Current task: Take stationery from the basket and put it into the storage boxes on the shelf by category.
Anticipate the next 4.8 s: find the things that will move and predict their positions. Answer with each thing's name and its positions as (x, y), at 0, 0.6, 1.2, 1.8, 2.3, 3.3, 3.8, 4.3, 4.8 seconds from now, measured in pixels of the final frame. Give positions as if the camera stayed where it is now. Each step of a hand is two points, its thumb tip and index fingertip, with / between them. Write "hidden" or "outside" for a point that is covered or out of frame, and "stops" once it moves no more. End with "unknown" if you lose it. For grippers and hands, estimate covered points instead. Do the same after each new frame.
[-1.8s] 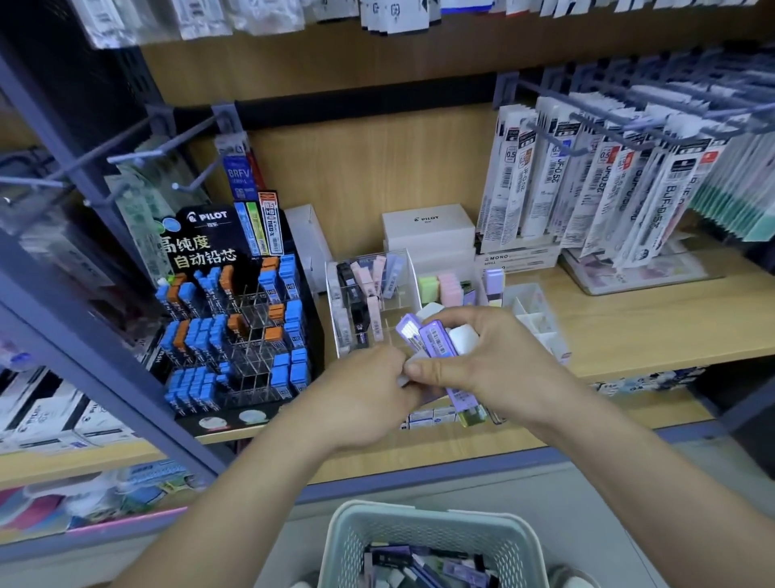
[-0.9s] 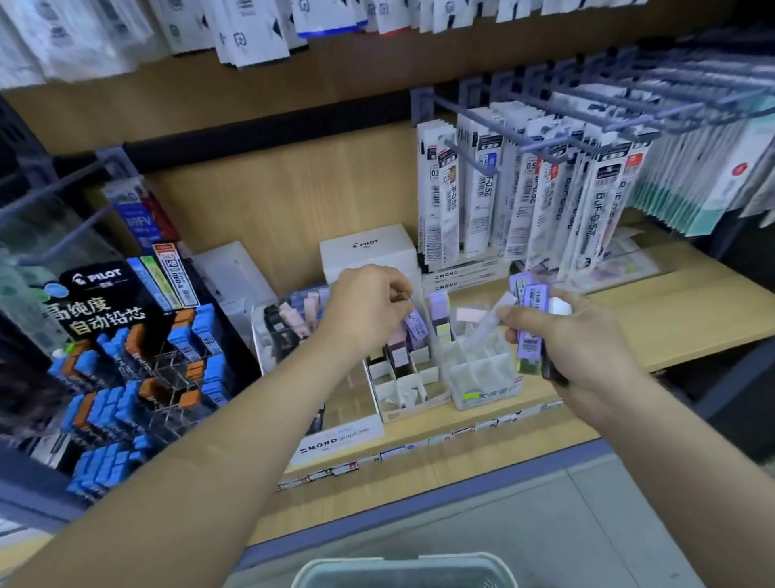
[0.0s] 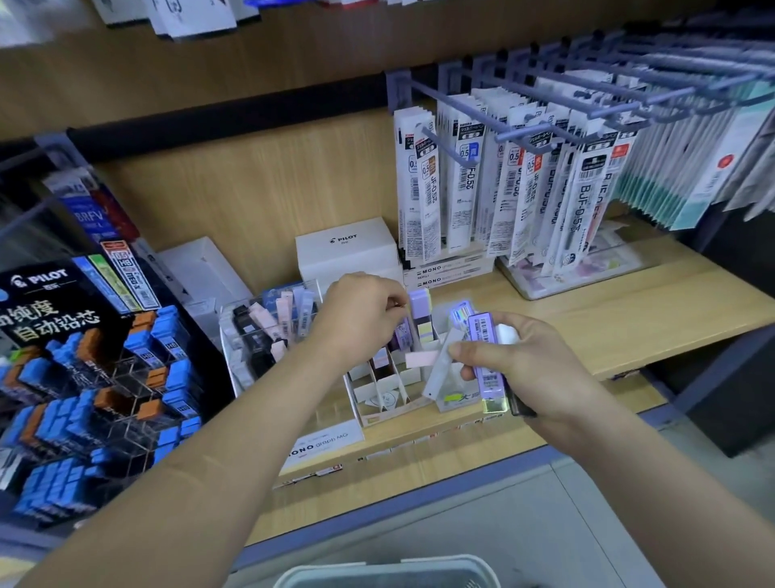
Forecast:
purple lead refill case: (487, 363) (467, 391) (482, 378) (522, 366) (533, 358) (514, 346) (503, 340) (452, 346) (431, 352)
purple lead refill case: (463, 323) (428, 354) (431, 338) (510, 343) (519, 337) (505, 320) (486, 321) (437, 322) (414, 334)
dark lead case with white cap: hidden hidden (373, 318) (379, 310) (446, 285) (453, 305) stops
slim pink lead case: (423, 359) (401, 408) (402, 396) (467, 357) (479, 350) (460, 330) (452, 328) (429, 350) (388, 376)
slim translucent grey lead case: (442, 365) (424, 406) (430, 399) (486, 364) (497, 355) (484, 328) (434, 315) (416, 325) (364, 387)
dark lead case with white cap: (512, 367) (489, 384) (492, 369) (542, 379) (549, 371) (533, 362) (519, 350) (472, 369) (451, 374)
left hand: (402, 301)/(408, 300) (405, 300)/(409, 309) (359, 317)/(368, 304) (361, 316)/(366, 299) (437, 281)/(446, 264) (502, 337)/(498, 324) (442, 327)/(455, 329) (425, 336)/(425, 301) (375, 357)/(391, 373)
right hand: (445, 348)/(455, 323) (420, 394)/(422, 361) (424, 391)/(421, 356) (488, 351)/(487, 351) (499, 343)/(500, 342) (482, 326)/(473, 327) (470, 311)/(464, 309) (426, 304)/(418, 321) (401, 312)/(395, 327)

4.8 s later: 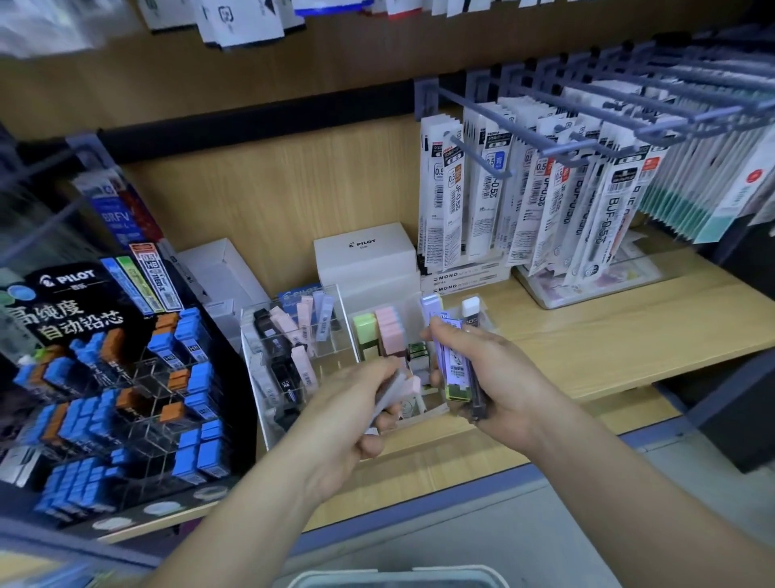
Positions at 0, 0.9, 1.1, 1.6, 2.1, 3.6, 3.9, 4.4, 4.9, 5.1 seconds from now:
purple lead refill case: (454, 361) (386, 359) (420, 403) (424, 356) (422, 354) (424, 361) stops
purple lead refill case: (440, 343) (486, 366) (497, 364) (504, 346) (503, 342) (427, 333) (427, 355) (423, 359) (421, 350) (421, 350)
slim pink lead case: (413, 386) (342, 387) (391, 436) hidden hidden hidden hidden hidden (424, 343) (441, 322)
slim translucent grey lead case: (389, 395) (324, 339) (401, 392) (416, 324) (411, 310) (387, 301) (421, 329) (416, 317) (379, 295) (386, 329)
dark lead case with white cap: (477, 386) (518, 376) (525, 374) (531, 366) (529, 369) (526, 365) (497, 347) (512, 367) (500, 383) (506, 379)
dark lead case with white cap: hidden hidden hidden hidden hidden (535, 369) (521, 358) (530, 382) (518, 409) hidden
left hand: (399, 365)/(416, 383) (361, 339)/(363, 358) (405, 389)/(385, 399) (404, 316)/(398, 333) (410, 313)/(387, 327) (400, 301)/(390, 318) (412, 327)/(404, 340) (418, 318)/(406, 332) (406, 276)/(409, 310) (400, 294)/(425, 326)
right hand: (427, 321)/(420, 336) (450, 356)/(467, 359) (466, 351)/(477, 356) (473, 323)/(481, 330) (476, 313)/(473, 318) (498, 330)/(499, 331) (493, 337)/(493, 309) (475, 312)/(468, 330) (438, 363)/(433, 362) (446, 345)/(448, 348)

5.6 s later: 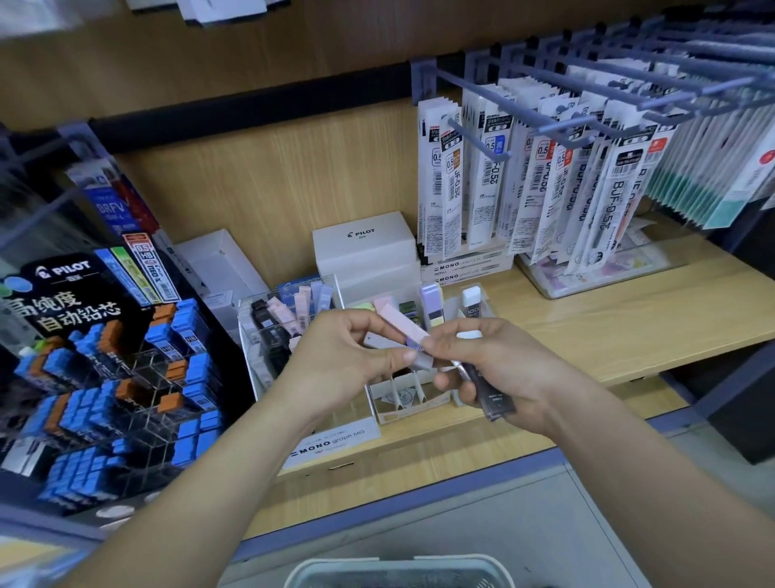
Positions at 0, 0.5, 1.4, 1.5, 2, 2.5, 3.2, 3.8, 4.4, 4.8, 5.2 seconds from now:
slim pink lead case: (403, 324) (332, 331) (283, 356) (289, 354) (304, 367) (306, 372) (304, 365) (301, 359) stops
slim translucent grey lead case: (397, 350) (348, 363) (347, 338) (348, 337) (348, 356) (344, 357) (344, 344) (229, 313) (246, 371) (249, 384) (265, 424)
dark lead case with white cap: (484, 375) (422, 375) (402, 373) (405, 372) (413, 368) (416, 369) (402, 368) (388, 355) (382, 358) (370, 357) (354, 362)
dark lead case with white cap: hidden hidden hidden hidden hidden hidden hidden (420, 370) (408, 391) (402, 393) (398, 404)
left hand: (417, 354)/(404, 344) (312, 305)/(323, 317) (285, 349)/(295, 334) (289, 348)/(300, 329) (303, 354)/(308, 343) (308, 353)/(310, 343) (346, 360)/(349, 321) (229, 295)/(231, 276) (236, 360)/(256, 353) (242, 368)/(255, 366) (265, 402)/(272, 397)
right hand: (417, 343)/(421, 340) (364, 361)/(366, 346) (348, 338)/(351, 342) (351, 335)/(352, 341) (360, 334)/(358, 337) (363, 346)/(356, 341) (339, 325)/(340, 333) (374, 342)/(366, 309) (356, 347)/(341, 343) (343, 347)/(343, 342) (333, 343)/(336, 346)

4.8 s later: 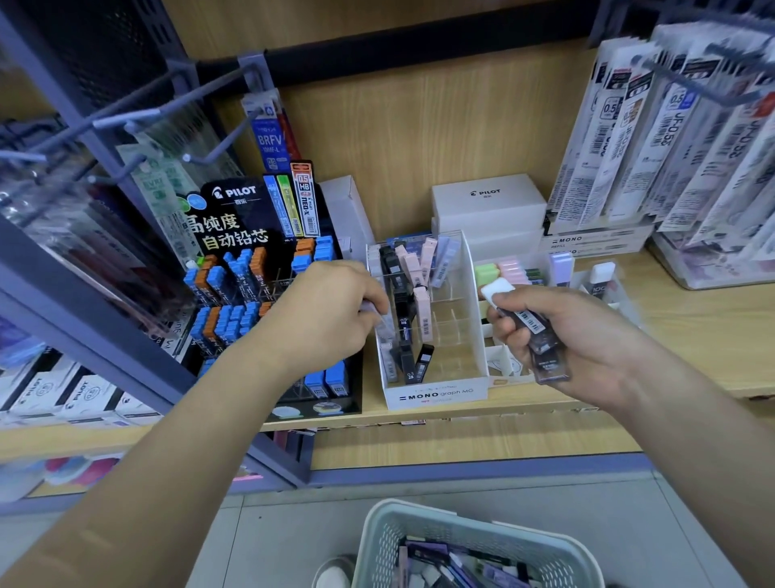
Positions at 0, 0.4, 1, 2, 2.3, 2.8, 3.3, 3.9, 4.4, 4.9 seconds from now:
slim translucent grey lead case: (381, 323) (388, 364) (391, 372) hidden hidden hidden hidden hidden hidden hidden
dark lead case with white cap: (521, 313) (508, 314) (472, 329) (568, 257) (621, 266) (607, 284) stops
dark lead case with white cap: (547, 355) (547, 364) (520, 381) (657, 289) (715, 302) (697, 315) (695, 300) (619, 257) (614, 289) (607, 289)
left hand: (378, 307)/(388, 307) (390, 343)/(395, 340) (381, 346)/(392, 349) (550, 249)/(562, 232) (619, 251)/(628, 244) (610, 268)/(614, 256) (697, 275)/(688, 274) (624, 239)/(621, 233) (628, 269)/(618, 265) (599, 288)/(600, 301)
right hand: (487, 300)/(485, 295) (479, 293)/(485, 297) (460, 315)/(459, 329) (647, 276)/(633, 265) (712, 282)/(697, 289) (686, 305)/(664, 302) (701, 273)/(663, 293) (688, 333)/(666, 315) (661, 345)/(653, 336) (717, 334)/(695, 334)

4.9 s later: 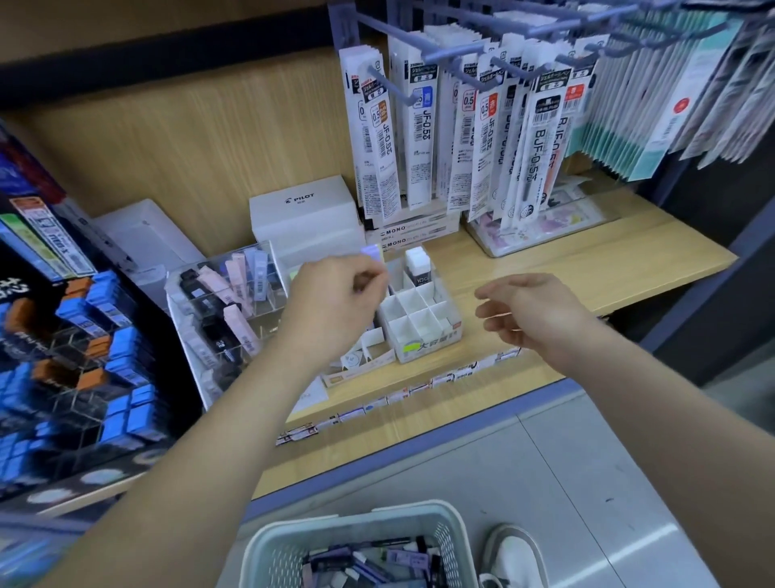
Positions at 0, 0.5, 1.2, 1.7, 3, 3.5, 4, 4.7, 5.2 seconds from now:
dark lead case with lavender cap: hidden hidden hidden hidden (347, 565) (282, 501) (295, 375) (336, 295) (345, 268)
dark lead case with white cap: hidden hidden hidden hidden outside (359, 511) (359, 370) (429, 315) (444, 303)
light blue lead refill case: hidden hidden hidden hidden hidden (312, 483) (335, 344) (434, 300) (451, 287)
left hand: (383, 275)/(388, 286) (319, 555)/(337, 561) outside/(362, 561) outside (339, 563)/(344, 555) (276, 500)/(282, 496) (269, 368)/(274, 346) (335, 283)/(336, 266) (339, 254)/(339, 233)
right hand: (490, 294)/(476, 298) (393, 523)/(392, 528) outside/(381, 559) outside outside (292, 496)/(300, 524) (319, 403)/(331, 393) (403, 314)/(403, 307) (425, 289)/(420, 302)

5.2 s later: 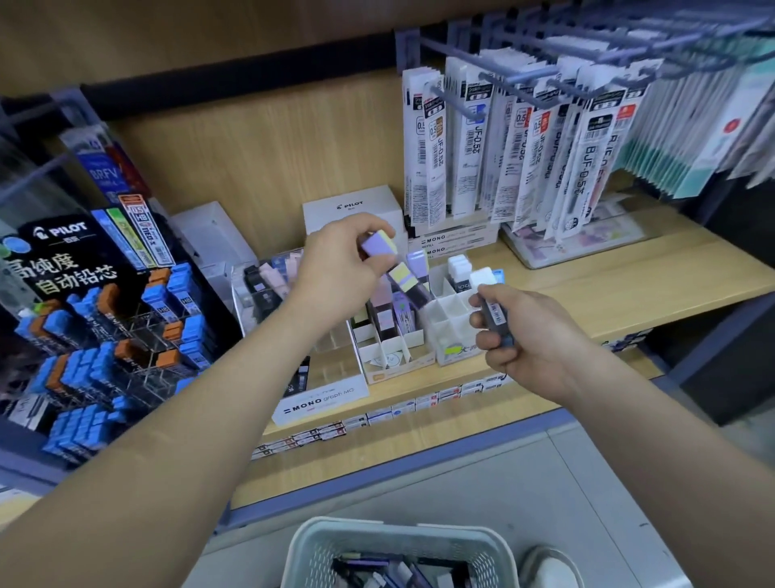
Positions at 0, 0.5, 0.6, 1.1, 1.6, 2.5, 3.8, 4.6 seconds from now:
dark lead case with lavender cap: (397, 269) (425, 276) (427, 283) (429, 274) hidden hidden (422, 273) (422, 273)
dark lead case with white cap: (492, 307) (497, 303) (495, 303) (492, 294) (452, 264) (470, 282) (465, 275) (465, 275)
light blue lead refill case: (500, 291) (512, 297) (512, 298) (507, 287) (507, 297) (536, 283) (383, 301) (413, 319)
left hand: (394, 256)/(395, 236) (429, 264)/(430, 256) (430, 262)/(435, 254) (432, 262)/(433, 245) (438, 265)/(446, 245) (452, 272)/(465, 266) (396, 295)/(405, 294) (396, 317)/(398, 302)
right hand: (474, 293)/(469, 304) (482, 298)/(480, 298) (482, 301)/(477, 299) (484, 287)/(476, 292) (495, 271)/(472, 291) (535, 289)/(522, 278) (475, 297)/(467, 280) (444, 349)/(432, 334)

